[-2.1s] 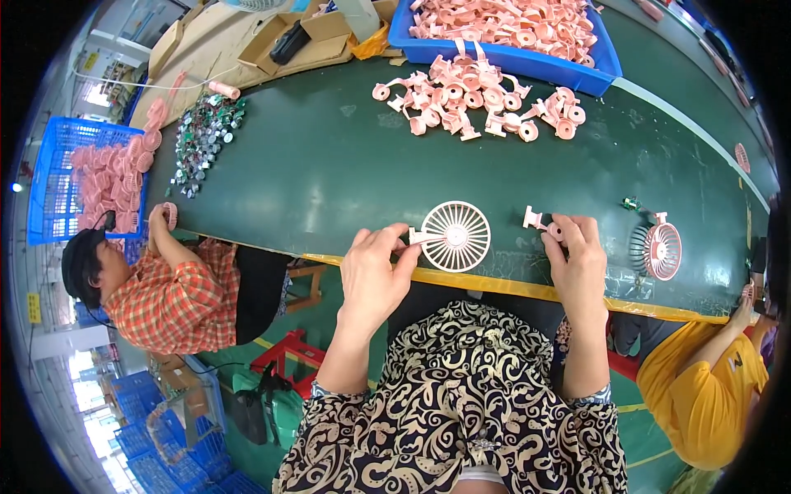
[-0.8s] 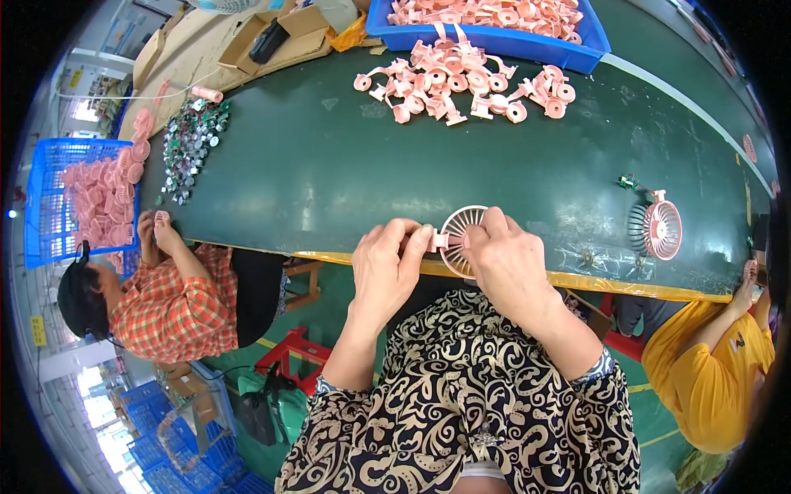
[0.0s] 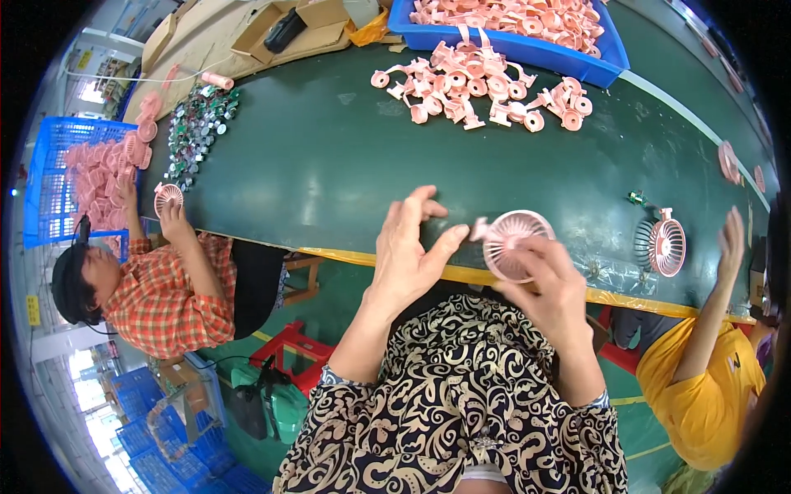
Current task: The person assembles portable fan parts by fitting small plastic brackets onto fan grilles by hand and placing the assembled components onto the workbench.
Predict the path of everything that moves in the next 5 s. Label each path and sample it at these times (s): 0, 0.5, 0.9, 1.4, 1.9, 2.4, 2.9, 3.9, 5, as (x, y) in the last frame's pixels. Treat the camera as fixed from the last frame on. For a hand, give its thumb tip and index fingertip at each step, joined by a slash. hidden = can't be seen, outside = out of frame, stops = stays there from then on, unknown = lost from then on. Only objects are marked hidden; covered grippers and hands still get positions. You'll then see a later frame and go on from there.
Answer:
pink round fan grille: (518, 246) (682, 242) (682, 242) (682, 242) (682, 242) (682, 242) (682, 242) (682, 242) hidden
pink round fan grille: (168, 200) (168, 200) (168, 200) (198, 191) (259, 171) (498, 244) (504, 249) (480, 276) (475, 269)
small pink plastic bracket: hidden hidden hidden (544, 138) (547, 156) (545, 154) (555, 205) (481, 252) (456, 265)
small pink plastic bracket: hidden hidden hidden hidden (523, 167) (527, 131) (533, 139) stops
left hand: (456, 228)/(432, 191) (444, 219)/(434, 194) (409, 204)/(404, 185) (246, 165)/(226, 160) (271, 186)/(268, 183) (468, 286)/(478, 255) (458, 245)/(458, 218) (434, 246)/(435, 241) (448, 253)/(421, 226)
right hand: (509, 280)/(520, 252) (630, 225)/(639, 214) (536, 142)/(540, 117) (547, 140)/(547, 129) (547, 180)/(552, 171) (559, 174)/(551, 154) (568, 215)/(574, 209) (487, 264)/(502, 244) (471, 274)/(481, 272)

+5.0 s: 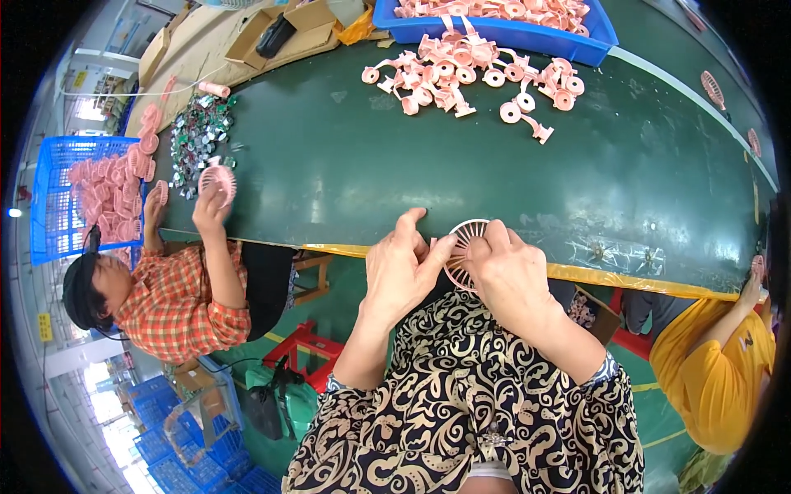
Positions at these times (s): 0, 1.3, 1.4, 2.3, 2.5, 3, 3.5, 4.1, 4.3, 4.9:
pink round fan grille: (476, 254) (701, 227) (701, 227) (701, 227) hidden hidden hidden hidden hidden hidden
pink round fan grille: (218, 185) (310, 187) (321, 189) (441, 201) (438, 203) (452, 209) (479, 217) (477, 211) (479, 214) (599, 205)
small pink plastic bracket: (525, 120) (525, 120) (525, 120) (524, 147) (519, 162) (546, 182) (464, 218) (461, 208) (492, 203) (567, 193)
left hand: (449, 240)/(421, 215) (344, 193)/(327, 179) (362, 200)/(344, 181) (398, 212)/(394, 169) (404, 203)/(395, 182) (416, 206)/(410, 206) (432, 216)/(430, 217) (451, 204)/(431, 183) (439, 207)/(421, 182) (423, 202)/(419, 180)
right hand: (474, 260)/(484, 257) (574, 161)/(585, 145) (562, 155)/(573, 137) (541, 151)/(524, 127) (537, 163)/(522, 144) (552, 193)/(561, 173) (477, 224)/(485, 207) (483, 222)/(487, 217) (471, 227)/(475, 219) (560, 237)/(575, 214)

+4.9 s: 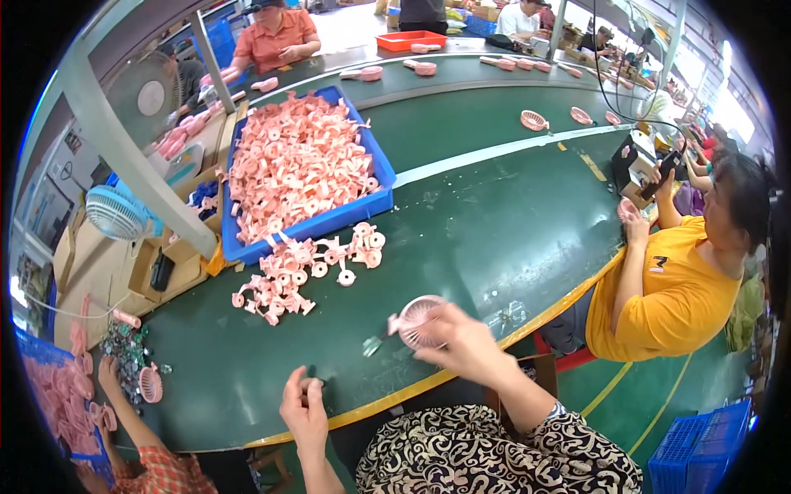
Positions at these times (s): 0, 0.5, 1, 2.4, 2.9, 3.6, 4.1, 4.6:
pink round fan grille: (424, 322) (538, 257) (538, 257) hidden hidden hidden hidden hidden
pink round fan grille: (150, 384) (150, 384) (150, 384) (329, 373) (348, 371) (372, 369) stops
small pink plastic bracket: hidden hidden hidden (392, 333) (397, 333) (365, 370) stops
left hand: (314, 383)/(304, 368) (327, 377)/(317, 364) (209, 398)/(196, 389) (305, 388)/(293, 363) (325, 386)/(319, 379) (340, 386)/(340, 379) stops
right hand: (423, 355)/(425, 331) (418, 320)/(422, 311) (356, 286)/(353, 268) (392, 341)/(396, 335) (405, 340)/(405, 323) (382, 373)/(380, 358) (380, 376)/(378, 364) (383, 379)/(378, 365)

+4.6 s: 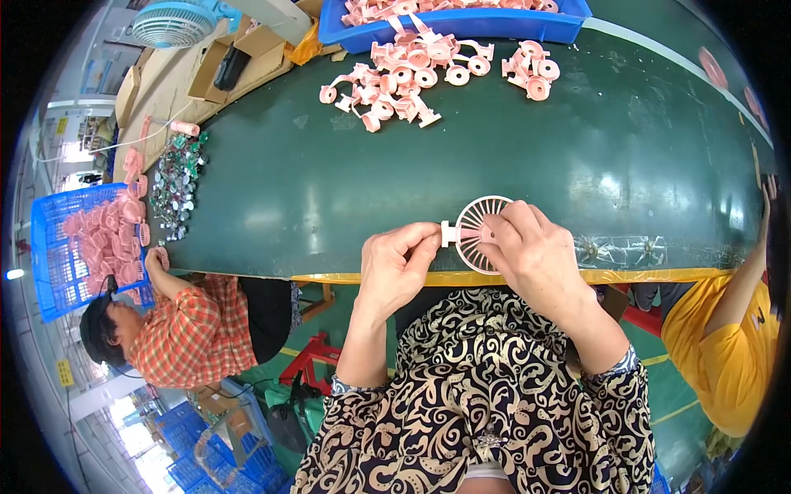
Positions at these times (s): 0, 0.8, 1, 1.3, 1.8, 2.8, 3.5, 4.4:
pink round fan grille: (489, 233) (491, 232) (490, 231) (549, 219) (697, 193) (697, 193) hidden hidden
pink round fan grille: hidden (148, 257) (148, 257) (148, 257) (148, 257) (238, 229) (381, 262) (452, 301)
small pink plastic bracket: (470, 233) (472, 230) (472, 230) (521, 207) hidden hidden hidden hidden
small pink plastic bracket: hidden hidden hidden hidden hidden (518, 131) (555, 172) (500, 229)
bunch of pink plastic brackets: (530, 69) (530, 69) (530, 69) (530, 69) (530, 69) (495, 107) (517, 119) (517, 119)
left hand: (433, 238)/(437, 231) (461, 225)/(431, 190) (460, 221)/(432, 190) (445, 224)/(427, 187) (369, 206)/(365, 183) (311, 220)/(297, 219) (407, 230)/(391, 189) (426, 227)/(428, 223)
right hand: (490, 245)/(494, 227) (488, 240)/(498, 230) (477, 249)/(490, 225) (528, 249)/(549, 214) (557, 121)/(569, 102) (525, 129)/(515, 132) (576, 188)/(572, 180) (497, 231)/(506, 210)

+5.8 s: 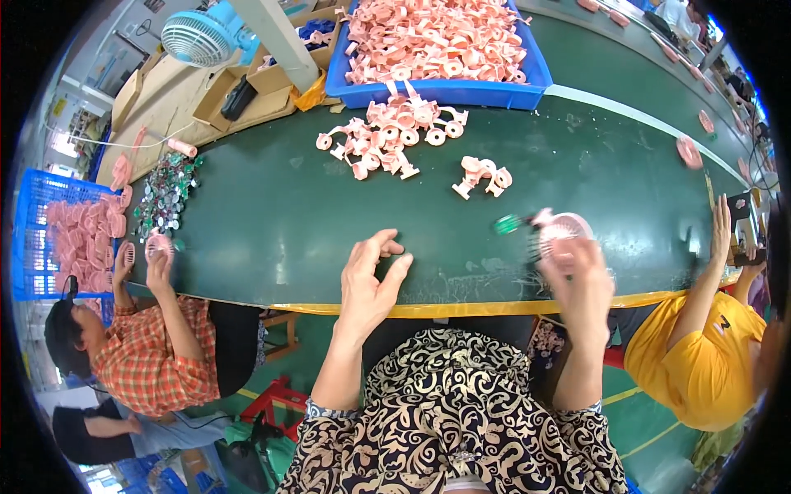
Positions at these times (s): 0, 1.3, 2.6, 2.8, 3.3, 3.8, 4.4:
pink round fan grille: (158, 248) (165, 264) (396, 253) (404, 257) (433, 268) stops
small pink plastic bracket: hidden (518, 215) (540, 230) (540, 231) (417, 274) (416, 273) (425, 270)
left hand: (406, 260)/(394, 233) (198, 243)/(188, 241) (361, 265)/(354, 252) (364, 265)/(360, 258) (383, 275)/(385, 271) (394, 271)/(388, 264) (410, 263)/(388, 240)
right hand: (545, 266)/(562, 243) (517, 206)/(515, 193) (543, 236)/(553, 221) (543, 239)/(553, 223) (433, 284)/(436, 265) (432, 278)/(437, 269) (433, 274)/(439, 268)

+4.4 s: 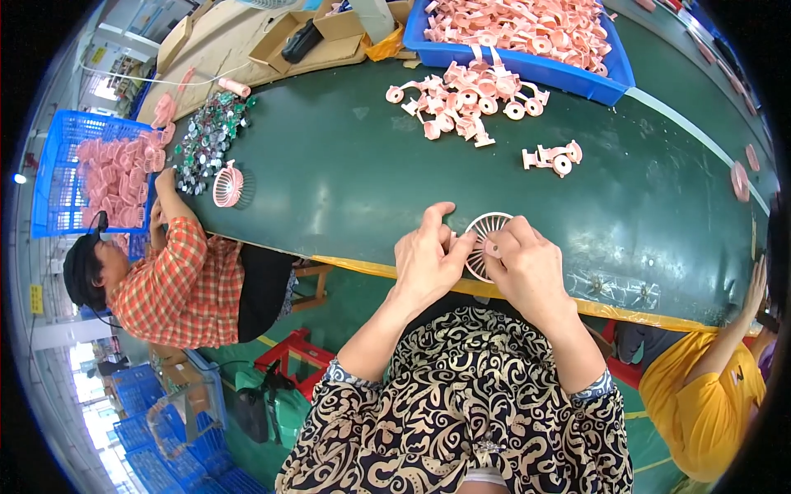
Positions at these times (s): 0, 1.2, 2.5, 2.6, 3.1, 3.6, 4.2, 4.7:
pink round fan grille: (494, 246) (685, 255) hidden hidden hidden hidden hidden hidden
pink round fan grille: (227, 185) (228, 184) (463, 242) (468, 250) (481, 258) (480, 258) (531, 254) (694, 256)
small pink plastic bracket: hidden hidden (597, 223) (579, 229) (461, 256) (459, 255) (517, 239) hidden
left hand: (468, 235)/(448, 207) (229, 186)/(206, 179) (419, 221)/(419, 216) (423, 234)/(421, 230) (428, 251)/(427, 251) (456, 248)/(430, 223) (401, 204)/(390, 187) (254, 174)/(248, 171)
right hand: (489, 251)/(497, 246) (602, 212)/(612, 195) (596, 234)/(608, 218) (579, 243)/(592, 227) (474, 267)/(482, 253) (477, 266)/(484, 261) (527, 282)/(539, 247) (612, 233)/(623, 215)

